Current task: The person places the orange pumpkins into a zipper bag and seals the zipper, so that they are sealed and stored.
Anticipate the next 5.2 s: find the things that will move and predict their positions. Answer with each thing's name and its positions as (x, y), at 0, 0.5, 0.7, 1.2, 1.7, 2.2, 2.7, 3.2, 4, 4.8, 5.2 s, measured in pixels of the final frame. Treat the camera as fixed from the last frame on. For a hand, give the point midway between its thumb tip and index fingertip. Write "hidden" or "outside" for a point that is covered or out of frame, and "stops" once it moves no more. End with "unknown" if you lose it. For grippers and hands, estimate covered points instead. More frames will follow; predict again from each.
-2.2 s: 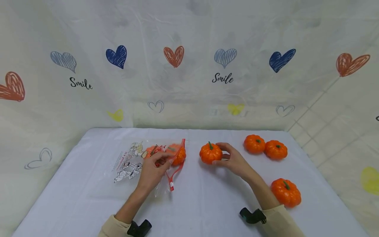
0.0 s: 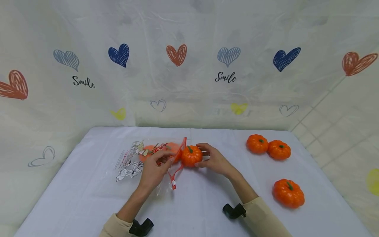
small orange pumpkin: (191, 157) (189, 156) (188, 157) (187, 156) (185, 157) (183, 156) (181, 155) stops
right hand: (200, 155) (198, 155) (197, 155) (197, 156) (194, 156) (192, 155) (192, 154) (191, 153) (195, 152) (213, 149) (223, 149)

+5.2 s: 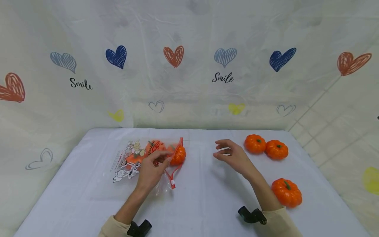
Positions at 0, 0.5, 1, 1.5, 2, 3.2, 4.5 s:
small orange pumpkin: (287, 192) (287, 192) (287, 192) (287, 192) (287, 192) (287, 192) (278, 189)
right hand: (220, 149) (227, 149) (235, 151) (244, 154) (260, 158) (288, 169) (288, 185)

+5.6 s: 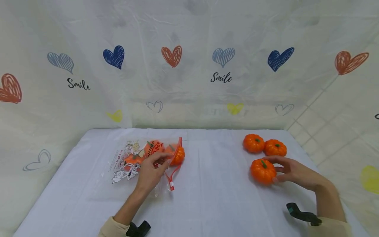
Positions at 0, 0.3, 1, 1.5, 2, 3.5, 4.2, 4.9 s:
small orange pumpkin: (264, 172) (256, 166) (242, 164) (233, 162) (227, 160) (196, 164) (187, 169) (182, 162)
right hand: (274, 169) (267, 165) (252, 163) (243, 162) (236, 160) (206, 163) (195, 168) (191, 161)

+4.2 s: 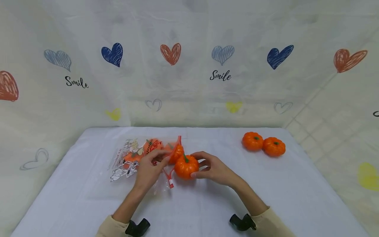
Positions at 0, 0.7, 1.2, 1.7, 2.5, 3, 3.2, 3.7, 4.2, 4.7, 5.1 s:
small orange pumpkin: (187, 167) (182, 160) (181, 167) (178, 166) (176, 170) (173, 169) (172, 169) (171, 169) (169, 169) stops
right hand: (194, 166) (190, 160) (190, 167) (188, 165) (184, 169) (181, 167) (180, 167) (179, 168) (177, 168) (178, 168) (189, 162)

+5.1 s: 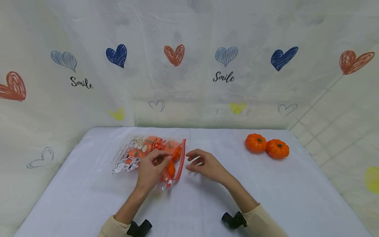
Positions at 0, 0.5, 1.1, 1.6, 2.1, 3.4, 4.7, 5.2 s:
right hand: (191, 163) (203, 157) (217, 150) (227, 147) (234, 145) (253, 138) (266, 139) (264, 140)

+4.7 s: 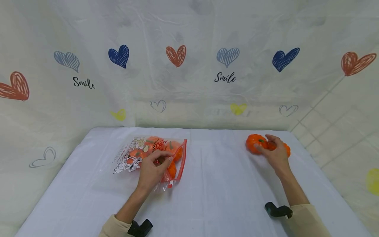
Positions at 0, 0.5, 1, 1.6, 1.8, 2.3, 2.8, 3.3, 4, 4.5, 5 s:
small orange pumpkin: (256, 144) (256, 143) (248, 147) (247, 147) (247, 148) (244, 148) (242, 148) (239, 146) (234, 146) (228, 147) (222, 150)
right hand: (268, 140) (265, 141) (257, 145) (255, 147) (256, 147) (253, 148) (251, 147) (249, 145) (244, 145) (238, 146) (232, 149)

